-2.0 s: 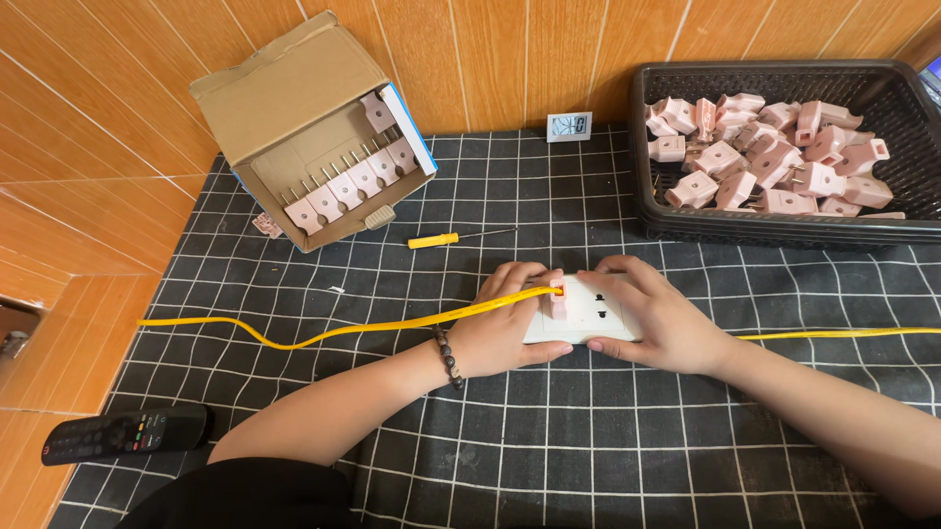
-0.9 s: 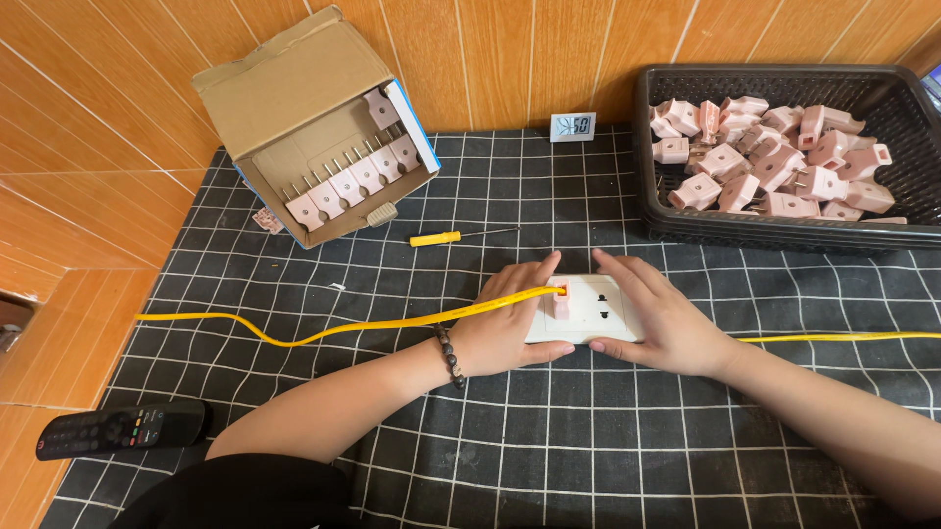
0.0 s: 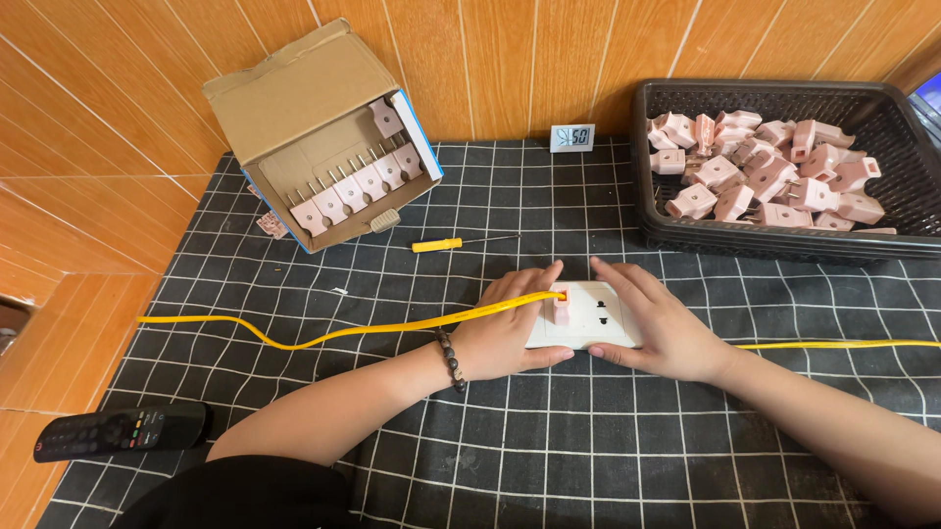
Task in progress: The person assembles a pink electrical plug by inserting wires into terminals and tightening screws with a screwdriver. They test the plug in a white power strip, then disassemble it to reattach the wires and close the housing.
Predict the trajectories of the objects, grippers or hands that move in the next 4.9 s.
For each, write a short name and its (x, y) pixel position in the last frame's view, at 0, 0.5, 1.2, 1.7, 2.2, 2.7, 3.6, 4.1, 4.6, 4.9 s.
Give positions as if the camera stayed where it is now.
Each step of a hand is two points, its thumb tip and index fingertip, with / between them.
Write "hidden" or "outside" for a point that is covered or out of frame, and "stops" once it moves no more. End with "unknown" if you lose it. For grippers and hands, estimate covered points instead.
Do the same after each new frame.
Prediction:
white power strip: (587, 316) (586, 317) (587, 316) (588, 317) (586, 318) (571, 341) (579, 312) stops
pink plug housing: (562, 304) (562, 304) (562, 304) (562, 304) (562, 304) (562, 317) (597, 297) stops
left hand: (566, 354)/(561, 267) (567, 354)/(558, 287) (566, 355)/(563, 270) (564, 357)/(563, 275) (568, 352)/(558, 288) (572, 318)/(577, 294) (563, 350)/(568, 269) (559, 348)/(566, 261) (558, 349)/(567, 263) (558, 348)/(569, 271)
right hand: (592, 352)/(591, 266) (589, 351)/(584, 281) (593, 352)/(592, 267) (590, 352)/(587, 273) (588, 354)/(586, 279) (575, 378)/(586, 275) (587, 353)/(622, 243) (586, 346)/(590, 268) (587, 347)/(596, 257) (586, 345)/(589, 269)

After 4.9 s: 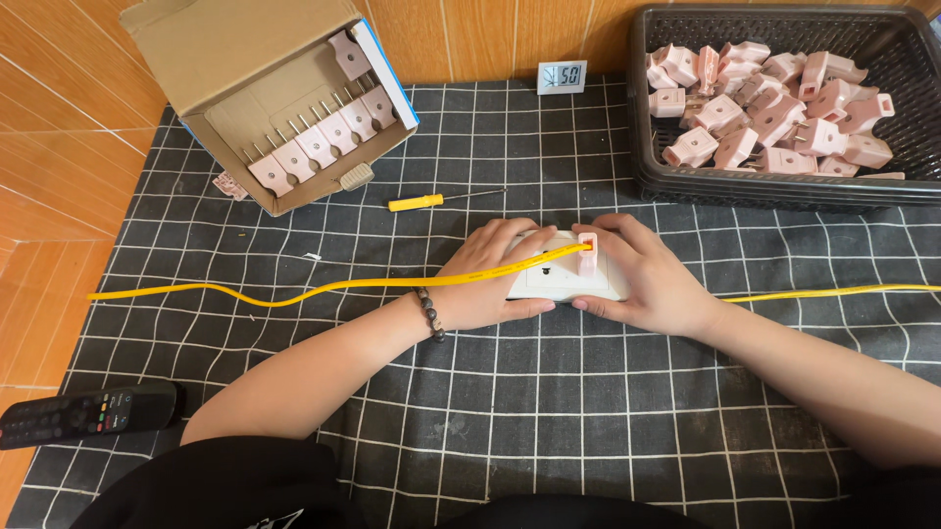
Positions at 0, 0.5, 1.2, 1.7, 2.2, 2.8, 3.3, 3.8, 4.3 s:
right hand: (575, 303)/(578, 225) (576, 304)/(577, 226) (574, 306)/(576, 228) (575, 304)/(580, 227) (574, 304)/(579, 229) (576, 308)/(596, 201) (575, 306)/(582, 210) (577, 305)/(580, 226) (578, 309)/(595, 203)

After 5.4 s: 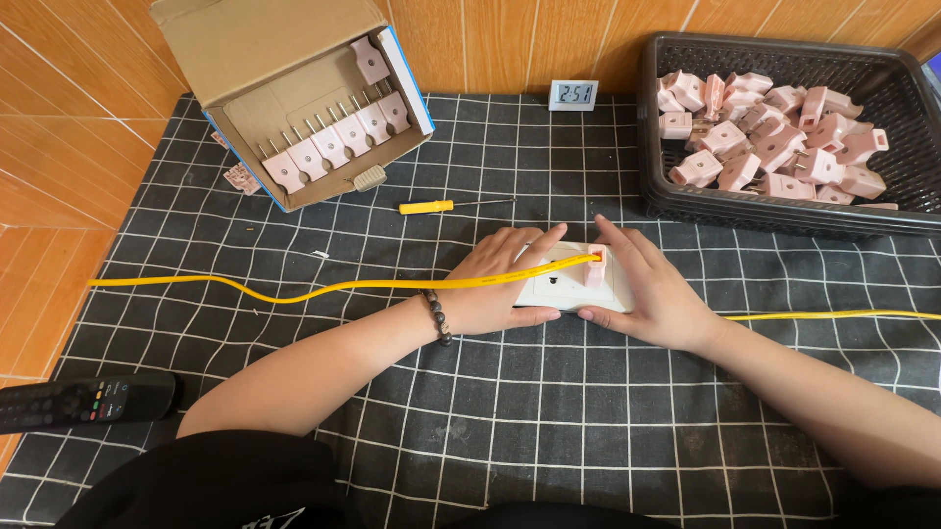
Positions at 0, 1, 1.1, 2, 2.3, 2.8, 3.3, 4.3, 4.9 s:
white power strip: (575, 279) (574, 279) (574, 278) (574, 280) (574, 281) (587, 310) (824, 333) stops
yellow cable: (347, 285) (347, 285) (347, 285) (347, 285) (347, 285) (326, 353) (332, 316) (327, 285) (386, 304)
yellow screwdriver: (444, 206) (444, 206) (444, 206) (444, 206) (444, 206) (444, 206) (444, 206) (444, 206) (468, 197)
pink plug housing: (595, 266) (595, 266) (595, 266) (595, 266) (595, 266) (577, 357) (559, 261) (570, 244) (567, 252)
left hand: (554, 318)/(565, 232) (551, 318)/(566, 242) (551, 318)/(566, 242) (552, 317)/(566, 235) (551, 320)/(566, 247) (576, 394)/(585, 371) (544, 273)/(551, 246) (531, 282)/(539, 282) (452, 205)/(466, 189)
right hand: (584, 315)/(597, 221) (578, 314)/(583, 243) (578, 315)/(583, 243) (578, 314)/(584, 242) (580, 320)/(593, 229) (600, 362)/(631, 280) (805, 375)/(900, 298) (589, 236)/(563, 218) (568, 265)/(556, 218)

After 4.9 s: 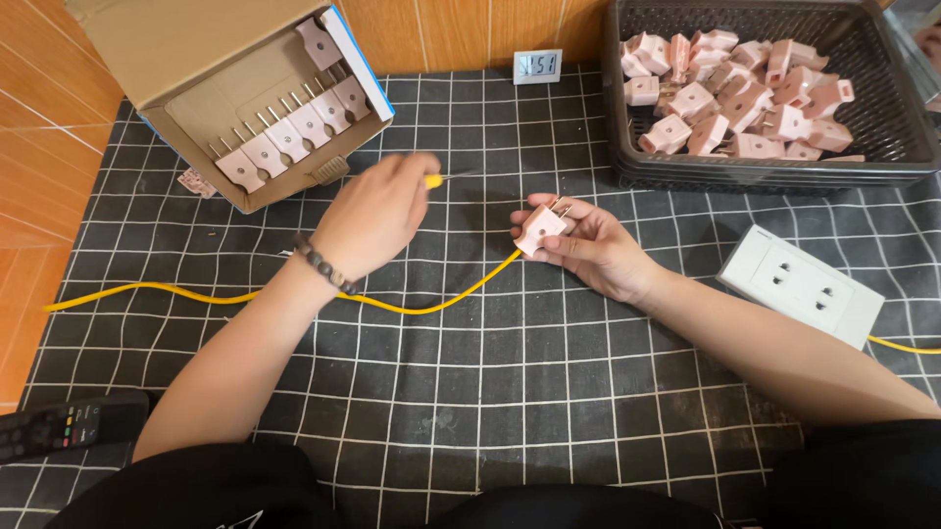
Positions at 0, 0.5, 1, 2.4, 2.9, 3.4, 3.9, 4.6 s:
yellow cable: (360, 298) (283, 292) (299, 292) (277, 280) (276, 278) (279, 277) stops
yellow screwdriver: (435, 181) (474, 243) (483, 255) (468, 230) (468, 224) (468, 226) stops
left hand: (419, 191)/(432, 172) (467, 251)/(473, 244) (478, 264)/(472, 259) (471, 239)/(473, 210) (463, 220)/(476, 212) (464, 225)/(478, 209) (463, 224)/(471, 218) (467, 224)/(470, 220)
right hand: (543, 243)/(527, 195) (539, 251)/(523, 206) (530, 259)/(526, 213) (532, 261)/(551, 224) (530, 263)/(550, 226) stops

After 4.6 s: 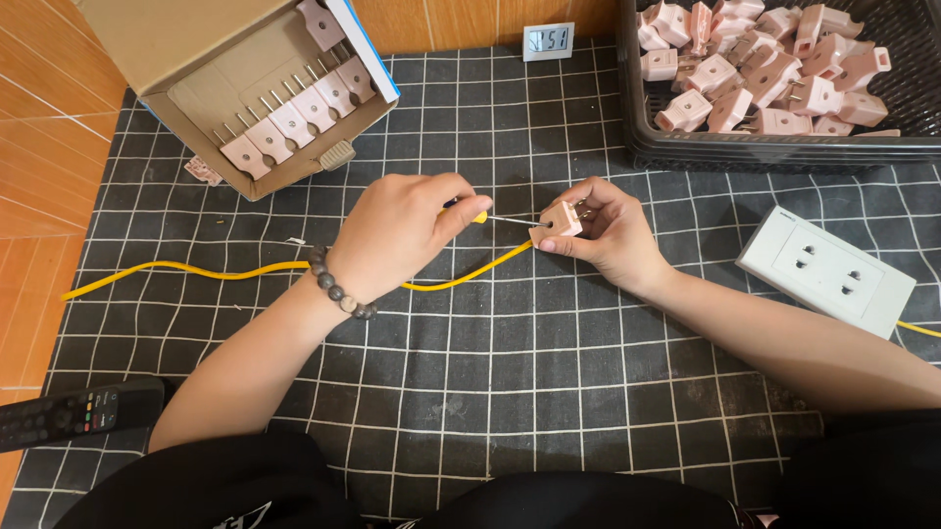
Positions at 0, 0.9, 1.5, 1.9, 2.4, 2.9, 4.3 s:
yellow cable: (294, 264) (291, 265) (283, 270) (312, 279) (298, 277) (311, 277) (369, 284)
yellow screwdriver: (479, 216) (473, 218) (448, 194) (431, 203) (431, 203) (431, 203) (449, 201)
pink plug housing: (556, 223) (553, 220) (546, 221) (536, 246) (535, 236) (582, 196) (581, 189)
pink plug cover: hidden hidden hidden (530, 243) (473, 223) stops
brass plug pin: hidden hidden hidden hidden (546, 232) (539, 229) (559, 210)
brass plug pin: hidden hidden hidden hidden (538, 225) (531, 226) (548, 195)
left hand: (477, 208)/(480, 203) (475, 214)/(475, 210) (439, 208)/(444, 193) (502, 248)/(542, 221) (463, 248)/(478, 196) (503, 253)/(488, 262) (445, 205)/(449, 188)
right hand: (538, 248)/(555, 208) (535, 246)/(544, 200) (552, 238)/(537, 191) (540, 260)/(524, 217) (539, 254)/(520, 210) (565, 210)/(571, 158) (564, 200)/(557, 196)

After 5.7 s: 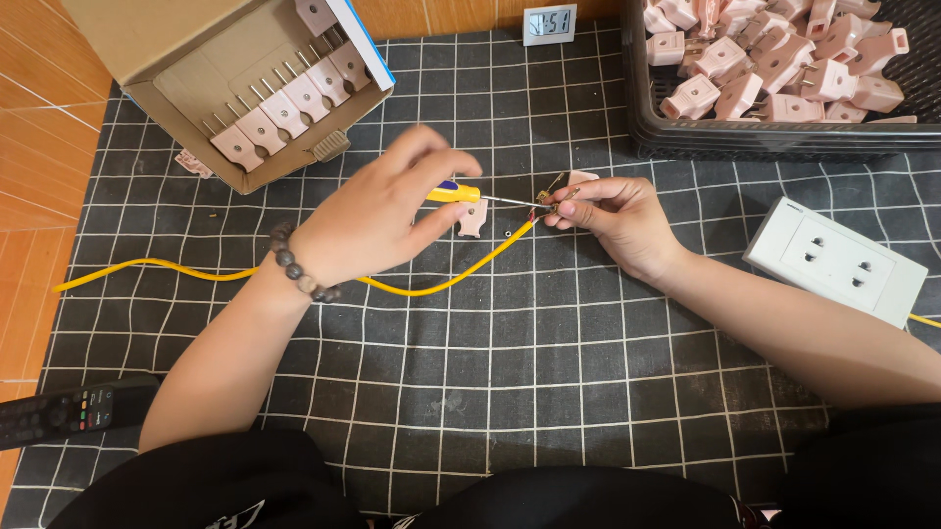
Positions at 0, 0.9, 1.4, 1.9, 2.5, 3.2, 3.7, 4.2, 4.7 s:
yellow cable: (365, 281) (276, 267) (288, 262) (308, 262) (313, 268) (293, 269) (284, 271) (271, 274) (359, 284)
yellow screwdriver: (470, 194) (472, 198) (485, 205) (504, 252) (514, 263) (482, 215) (476, 204) (471, 200) (467, 197)
brass plug pin: (557, 207) (556, 209) (558, 201) (561, 191) (538, 207) (510, 225) stops
brass plug pin: (547, 191) (549, 196) (550, 188) (551, 182) (564, 177) (567, 196) (566, 202) (566, 204) (565, 211)
left hand: (457, 207)/(471, 182) (467, 200)/(476, 190) (470, 204)/(465, 202) (493, 260)/(493, 242) (504, 262)/(505, 249) (483, 226)/(489, 205) (470, 209)/(478, 195) (463, 205)/(472, 203) (455, 202)/(467, 208)
right hand: (559, 205)/(554, 194) (553, 208)/(552, 197) (560, 194)/(555, 186) (567, 187)/(561, 177) (541, 226)/(539, 217) (571, 187)/(558, 188) (569, 194)/(557, 196) (570, 195)/(557, 199) (569, 201)/(556, 206)

